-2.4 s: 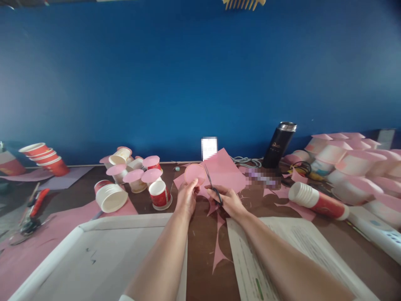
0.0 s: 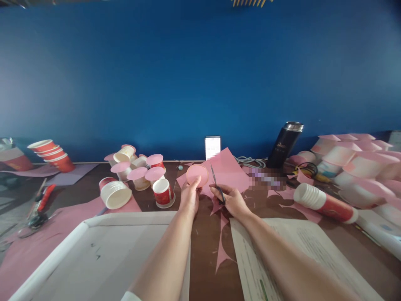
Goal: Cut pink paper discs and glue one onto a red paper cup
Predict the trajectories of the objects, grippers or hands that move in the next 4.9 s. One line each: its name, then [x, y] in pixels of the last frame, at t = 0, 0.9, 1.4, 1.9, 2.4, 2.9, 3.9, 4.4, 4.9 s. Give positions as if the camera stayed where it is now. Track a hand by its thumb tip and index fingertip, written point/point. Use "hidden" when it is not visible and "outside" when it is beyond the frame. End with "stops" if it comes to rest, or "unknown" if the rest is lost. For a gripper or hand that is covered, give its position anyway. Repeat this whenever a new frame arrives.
pink paper disc: [197, 175] [213, 183] [203, 176] [199, 176] [212, 181] [209, 180] [206, 180] [202, 176] [199, 174]
black-handled scissors: [216, 185] [233, 180] [235, 177] [226, 181] [230, 178] [228, 179] [224, 179] [220, 181] [215, 182]
left hand: [200, 175]/[197, 175] [216, 186]/[214, 185] [206, 179]/[205, 177] [204, 177]/[201, 175] [214, 182]/[212, 180] [212, 179]/[208, 178] [211, 179]/[209, 178] [213, 178]/[211, 181] [208, 177]/[209, 180]
right hand: [212, 188]/[209, 186] [227, 179]/[229, 170] [228, 178]/[231, 174] [218, 184]/[220, 174] [221, 182]/[222, 174] [218, 184]/[221, 175] [216, 186]/[216, 176] [216, 186]/[214, 184] [215, 187]/[209, 189]

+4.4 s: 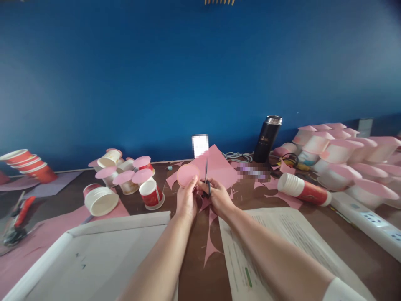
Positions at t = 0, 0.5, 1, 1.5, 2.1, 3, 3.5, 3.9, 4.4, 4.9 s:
black-handled scissors: [206, 178] [201, 180] stops
left hand: [198, 176]/[197, 179] [193, 175]/[196, 178] [192, 174]/[194, 175] [192, 174]/[194, 176] [192, 174]/[195, 176] [191, 174]/[194, 176] [191, 174]/[194, 175] [190, 174]/[191, 173] [188, 173]/[187, 173] [188, 173]/[187, 174]
right hand: [201, 183]/[201, 181] [200, 185]/[196, 187] [197, 190]/[194, 184] [195, 190]/[193, 184] [194, 191]/[192, 184] [193, 192]/[192, 185] [192, 192]/[191, 185] [195, 187]/[195, 182] stops

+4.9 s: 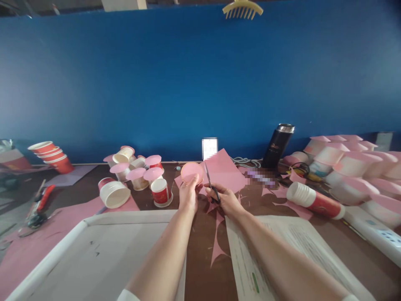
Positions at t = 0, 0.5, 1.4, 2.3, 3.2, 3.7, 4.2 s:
pink paper disc: [192, 172] [189, 172] [189, 173] [202, 174] [201, 174] [195, 168] [213, 176]
black-handled scissors: [210, 184] [211, 184] [205, 188] [219, 186] [215, 188] [212, 181] [230, 178]
left hand: [198, 174]/[197, 175] [198, 174]/[195, 177] [196, 173]/[197, 178] [208, 178]/[207, 178] [206, 178]/[205, 178] [196, 174]/[195, 175] [211, 182]/[208, 183]
right hand: [207, 189]/[205, 186] [207, 189]/[205, 185] [200, 194]/[198, 189] [220, 193]/[223, 189] [216, 195]/[217, 184] [212, 186]/[210, 181] [221, 179]/[225, 176]

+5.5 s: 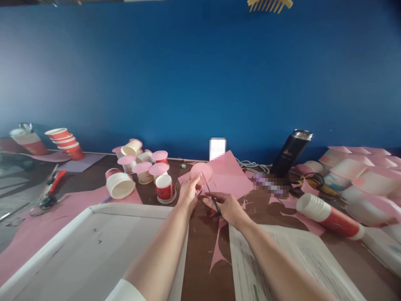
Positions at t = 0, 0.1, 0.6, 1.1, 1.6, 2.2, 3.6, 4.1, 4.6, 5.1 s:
pink paper disc: [201, 173] [201, 173] [200, 172] [201, 173] [201, 174] [202, 174] [196, 175] [203, 173] [213, 177] [217, 183]
black-handled scissors: [211, 194] [211, 194] [209, 194] [210, 195] [208, 196] [209, 196] [213, 201] [236, 184] [237, 195] [235, 197]
left hand: [200, 174]/[197, 177] [201, 173]/[198, 176] [201, 173]/[198, 176] [202, 173]/[199, 178] [202, 174]/[197, 179] [203, 174]/[199, 178] [199, 174]/[195, 178] [203, 176]/[199, 179] [210, 179]/[208, 181] [215, 186]/[211, 181]
right hand: [205, 202]/[204, 195] [205, 201]/[204, 194] [205, 202]/[203, 195] [205, 202]/[203, 195] [204, 203]/[202, 196] [205, 201]/[203, 196] [210, 206]/[215, 199] [238, 192]/[241, 186] [239, 188]/[237, 189] [223, 188]/[222, 185]

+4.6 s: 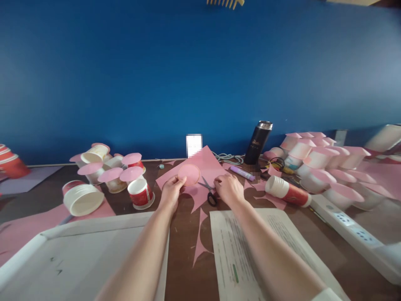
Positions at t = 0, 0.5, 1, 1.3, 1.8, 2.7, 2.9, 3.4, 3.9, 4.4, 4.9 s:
pink paper disc: [189, 175] [194, 180] [190, 195] [193, 200] [192, 203] [191, 207] stops
black-handled scissors: [209, 189] [206, 191] [202, 194] stops
purple and white glue stick: [242, 173] [242, 173] [242, 173] [242, 173] [239, 172] [205, 173] [205, 177] [206, 177] [202, 174] [205, 174] [213, 174]
purple glue stick cap: hidden hidden hidden hidden hidden [196, 184] [194, 186] [194, 185] [195, 183] [196, 182] [204, 181]
left hand: [187, 177]/[186, 179] [192, 182]/[190, 179] [187, 193]/[189, 188] [197, 205]/[194, 199] [195, 193]/[190, 201] [195, 185]/[196, 185] [199, 190]/[197, 192] [197, 190]/[194, 189] [193, 183]/[190, 171] [198, 186]/[196, 179] [205, 186]/[204, 182]
right hand: [216, 181]/[215, 181] [201, 183]/[201, 180] [200, 192]/[201, 183] [196, 193]/[197, 185] [243, 177]/[244, 167] [201, 178]/[200, 177] [200, 178]/[199, 177] [204, 176]/[202, 178] [201, 178]/[199, 171] [202, 176]/[202, 178] [211, 170]/[213, 177]

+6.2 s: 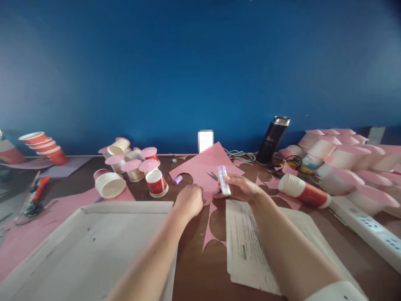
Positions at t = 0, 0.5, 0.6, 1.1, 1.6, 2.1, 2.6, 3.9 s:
pink paper disc: [206, 197] [204, 194] [204, 196] [197, 200] [193, 206] stops
purple and white glue stick: [224, 180] [219, 181] [218, 181] [209, 185] [203, 192] [201, 194] [200, 202] [225, 172]
left hand: [202, 198]/[201, 198] [211, 204]/[203, 197] [211, 201]/[204, 197] [199, 193]/[201, 194] [200, 192]/[200, 198] [198, 193]/[202, 195] [197, 194]/[200, 197] [200, 194]/[198, 200]
right hand: [223, 177]/[220, 180] [220, 178]/[216, 182] [218, 177]/[214, 183] [209, 189]/[206, 190] [200, 202]/[201, 197] [199, 203]/[201, 198] [198, 211]/[200, 207] [226, 169]/[220, 170]

